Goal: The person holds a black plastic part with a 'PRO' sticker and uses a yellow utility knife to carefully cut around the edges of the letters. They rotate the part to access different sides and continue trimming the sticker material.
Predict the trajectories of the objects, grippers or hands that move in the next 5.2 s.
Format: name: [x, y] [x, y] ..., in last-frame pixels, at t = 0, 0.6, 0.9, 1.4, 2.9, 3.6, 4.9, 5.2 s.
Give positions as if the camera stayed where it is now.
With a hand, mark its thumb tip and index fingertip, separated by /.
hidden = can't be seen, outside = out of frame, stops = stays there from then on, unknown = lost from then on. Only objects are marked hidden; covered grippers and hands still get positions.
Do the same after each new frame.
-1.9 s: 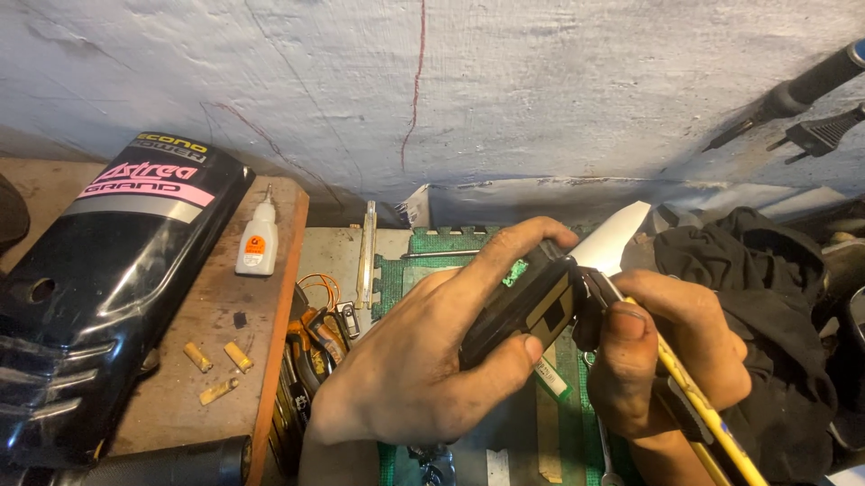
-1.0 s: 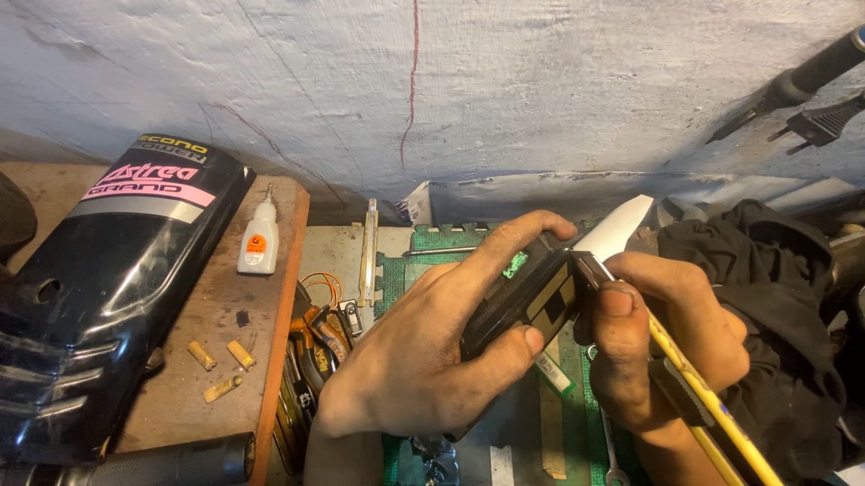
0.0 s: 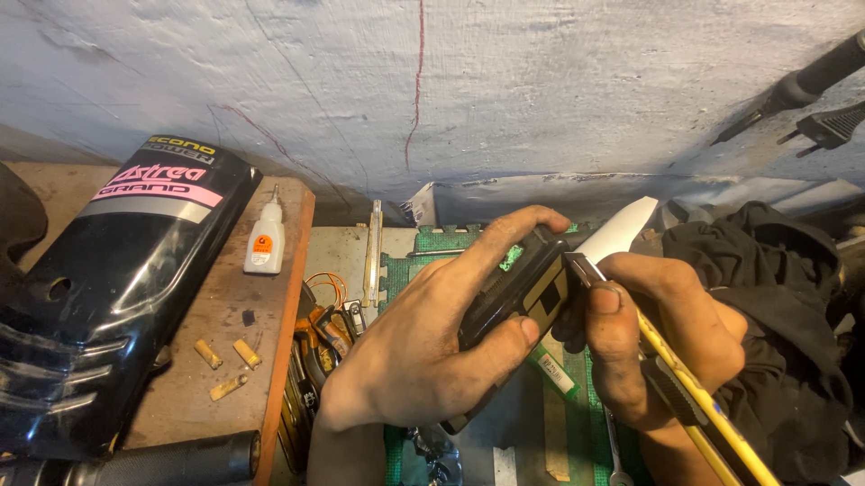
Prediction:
black plastic part with PRO sticker: [511, 313] [506, 311] [509, 311] [514, 310] [373, 286] [375, 287] [378, 282] [383, 281]
yellow utility knife: [687, 378] [694, 369] [693, 374] [731, 364] [596, 399] [593, 404] stops
left hand: [526, 330]/[557, 216] [524, 327]/[557, 218] [522, 329]/[558, 220] [525, 336]/[565, 214] [349, 262]/[400, 233] [358, 256]/[380, 218] [370, 255]/[392, 220] [373, 256]/[413, 232]
right hand: [609, 282]/[605, 270] [602, 277]/[604, 261] [605, 284]/[608, 268] [666, 276]/[657, 258] [541, 350]/[530, 329] [531, 350]/[523, 333] [513, 343]/[518, 334] [511, 346]/[516, 333]

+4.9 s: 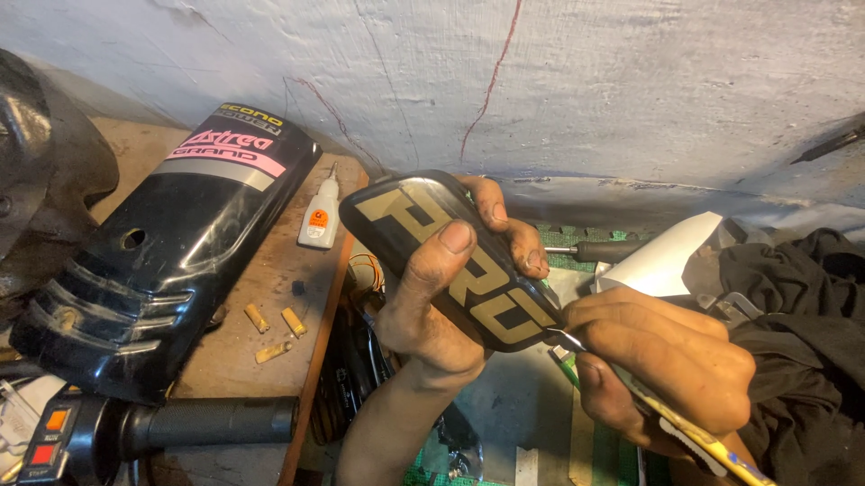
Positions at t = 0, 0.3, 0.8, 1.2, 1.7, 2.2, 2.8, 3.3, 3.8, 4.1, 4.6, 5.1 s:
black plastic part with PRO sticker: [456, 263] [457, 263] [456, 264] [455, 263] [460, 263] [495, 251] [496, 253] [502, 251] [502, 252] [499, 254] [467, 246] [446, 279]
yellow utility knife: [662, 410] [664, 411] [672, 413] [675, 414] [687, 408] [685, 416] [677, 419] [673, 418] [675, 420] [712, 418] [709, 371] [681, 382]
left hand: [453, 235]/[475, 203] [453, 237]/[490, 218] [450, 238]/[485, 204] [452, 239]/[490, 218] [459, 234]/[486, 187] [507, 206]/[536, 206] [510, 209]/[543, 203] [522, 210]/[547, 217] [524, 212]/[549, 222] [516, 210]/[541, 211] [458, 205]/[500, 196] [459, 270]/[471, 204]
right hand: [585, 340]/[589, 331] [584, 342]/[588, 330] [592, 349]/[589, 333] [586, 350]/[586, 335] [611, 355]/[609, 342] [588, 366]/[593, 348] [581, 365]/[587, 348] [582, 360]/[585, 353] [579, 367]/[586, 357] [625, 363]/[617, 359] [664, 302]/[681, 249] [578, 336]/[578, 307]

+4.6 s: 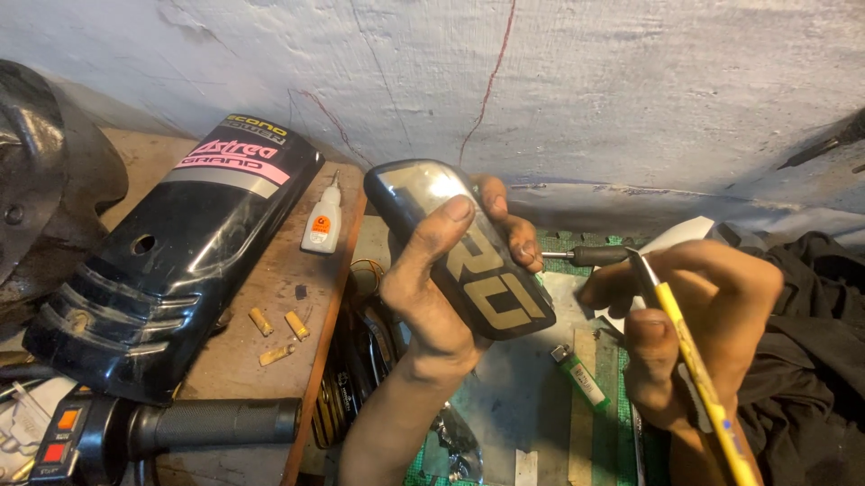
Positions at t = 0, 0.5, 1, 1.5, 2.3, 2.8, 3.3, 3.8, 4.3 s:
black plastic part with PRO sticker: [462, 250] [442, 280] [450, 310] [447, 300] [443, 297] [450, 311] [454, 270] [459, 270] [430, 248]
yellow utility knife: [693, 367] [672, 380] [687, 384] [697, 385] [707, 386] [691, 389] [700, 397] [695, 391] [638, 349]
left hand: [453, 210]/[495, 202] [453, 271]/[466, 209] [486, 326]/[491, 275] [460, 304]/[477, 263] [454, 299]/[471, 261] [474, 323]/[489, 264] [424, 243]/[474, 222] [440, 237]/[489, 218] [422, 229]/[456, 192]
right hand: [650, 302]/[667, 251] [572, 337]/[572, 308] [567, 337]/[578, 311] [575, 331]/[577, 302] [592, 321]/[580, 301] [571, 327]/[574, 304] [595, 326]/[578, 309] [582, 307]/[573, 292] [568, 243]/[574, 233]

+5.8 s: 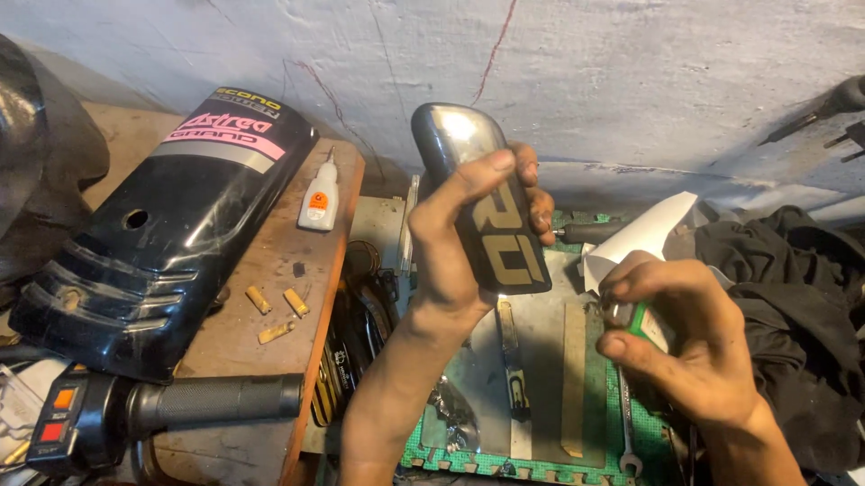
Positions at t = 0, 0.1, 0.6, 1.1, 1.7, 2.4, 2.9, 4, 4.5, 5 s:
black plastic part with PRO sticker: [482, 203] [486, 204] [504, 214] [499, 211] [506, 215] [531, 245] [568, 349] [521, 333] [510, 295] [538, 299]
yellow utility knife: [511, 362] [511, 362] [511, 362] [511, 362] [511, 362] [511, 362] [511, 362] hidden [761, 330] [760, 327]
green lighter: [641, 325] [643, 318] [603, 323] [675, 306] [639, 295] [704, 325] [742, 350] hidden [583, 363] [583, 363]
left hand: [489, 157]/[528, 169] [508, 162]/[532, 167] [542, 193]/[544, 198] [505, 167]/[548, 188] [515, 176]/[554, 199] [535, 228]/[569, 199] [468, 316]/[493, 322] [527, 366]/[527, 292] [543, 303]/[555, 226] [589, 295]/[576, 232]
right hand: [612, 348]/[628, 294] [605, 335]/[620, 283] [568, 323]/[591, 280] [605, 288]/[595, 275] [577, 294]/[589, 298] [623, 322]/[634, 242] [698, 339]/[644, 272] [520, 390]/[507, 359] [749, 346]/[783, 339] [781, 323]/[784, 311]

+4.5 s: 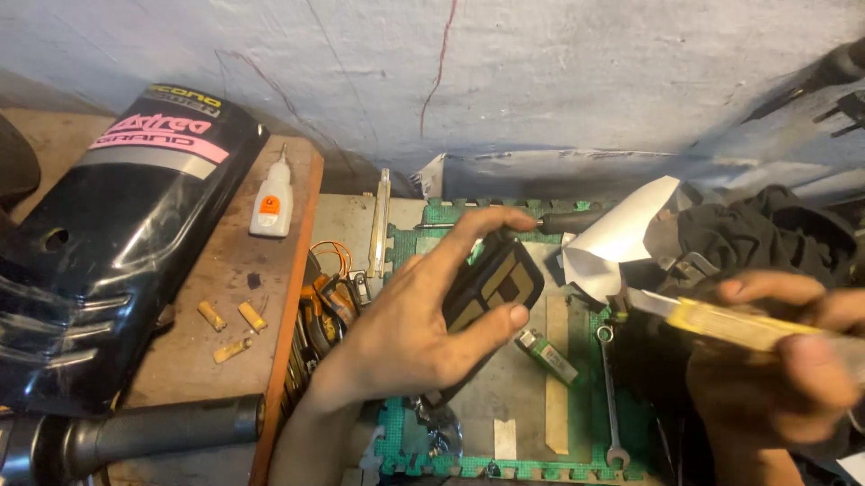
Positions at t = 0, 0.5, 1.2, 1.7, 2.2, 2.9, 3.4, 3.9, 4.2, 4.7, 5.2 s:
black plastic part with PRO sticker: [484, 308] [514, 313] [538, 321] [534, 318] [536, 317] [530, 307] [536, 309] [536, 314] [534, 312] [534, 308] [540, 302]
yellow utility knife: [750, 331] [753, 333] [720, 364] [697, 365] [705, 362] [732, 337] [732, 344] [747, 349] [744, 351] [752, 337] [712, 371]
left hand: [520, 316]/[531, 231] [568, 308]/[553, 238] [601, 327]/[563, 262] [588, 316]/[560, 265] [577, 337]/[561, 258] [550, 318]/[556, 239] [556, 324]/[564, 246] [562, 317]/[568, 243] [560, 316]/[564, 243] [557, 313]/[564, 232] [550, 319]/[568, 240]
right hand: [739, 348]/[773, 340] [775, 330]/[777, 315] [677, 342]/[694, 318] [632, 321]/[641, 287] [636, 313]/[640, 280] [628, 290]/[625, 259] [646, 293]/[639, 264] [635, 300]/[638, 268] [631, 297]/[633, 266] [635, 286]/[637, 256] [626, 319]/[640, 289]

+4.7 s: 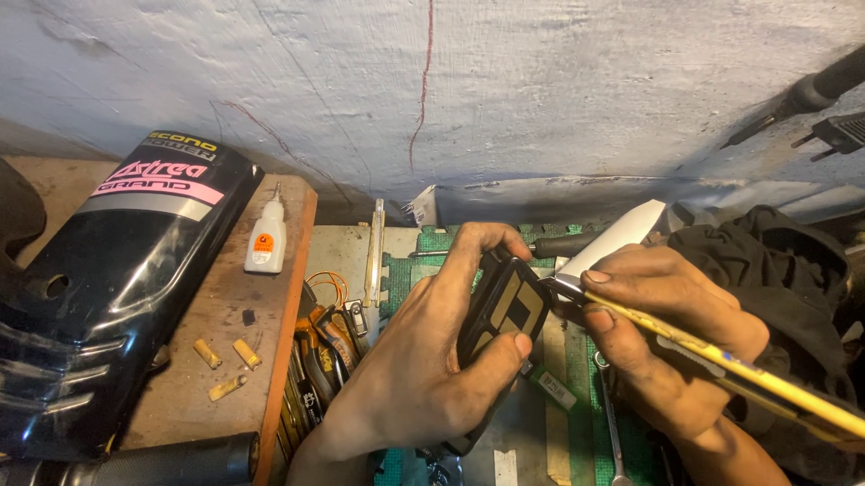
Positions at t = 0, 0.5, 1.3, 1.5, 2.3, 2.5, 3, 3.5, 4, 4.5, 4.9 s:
black plastic part with PRO sticker: [497, 335] [502, 329] [503, 325] [501, 324] [496, 330] [497, 335] [497, 340] [501, 345] [502, 346] [515, 349] [528, 351]
yellow utility knife: [711, 356] [670, 393] [679, 394] [679, 394] [678, 396] [677, 398] [680, 397] [684, 395] [709, 382] [686, 401] [692, 398]
left hand: [518, 339]/[524, 258] [513, 345]/[527, 267] [509, 342]/[525, 260] [507, 345]/[523, 261] [504, 350]/[520, 259] [507, 346]/[519, 260] [507, 347]/[523, 260] [521, 341]/[528, 257] [522, 329]/[528, 254] [527, 355]/[533, 264] [538, 353]/[533, 260]
right hand: [598, 308]/[599, 278] [589, 342]/[599, 312] [591, 331]/[601, 308] [590, 337]/[598, 310] [588, 337]/[599, 314] [590, 338]/[597, 314] [598, 336]/[612, 316] [602, 328]/[613, 304] [609, 326]/[610, 290] [614, 346]/[629, 325] [619, 345]/[638, 325]

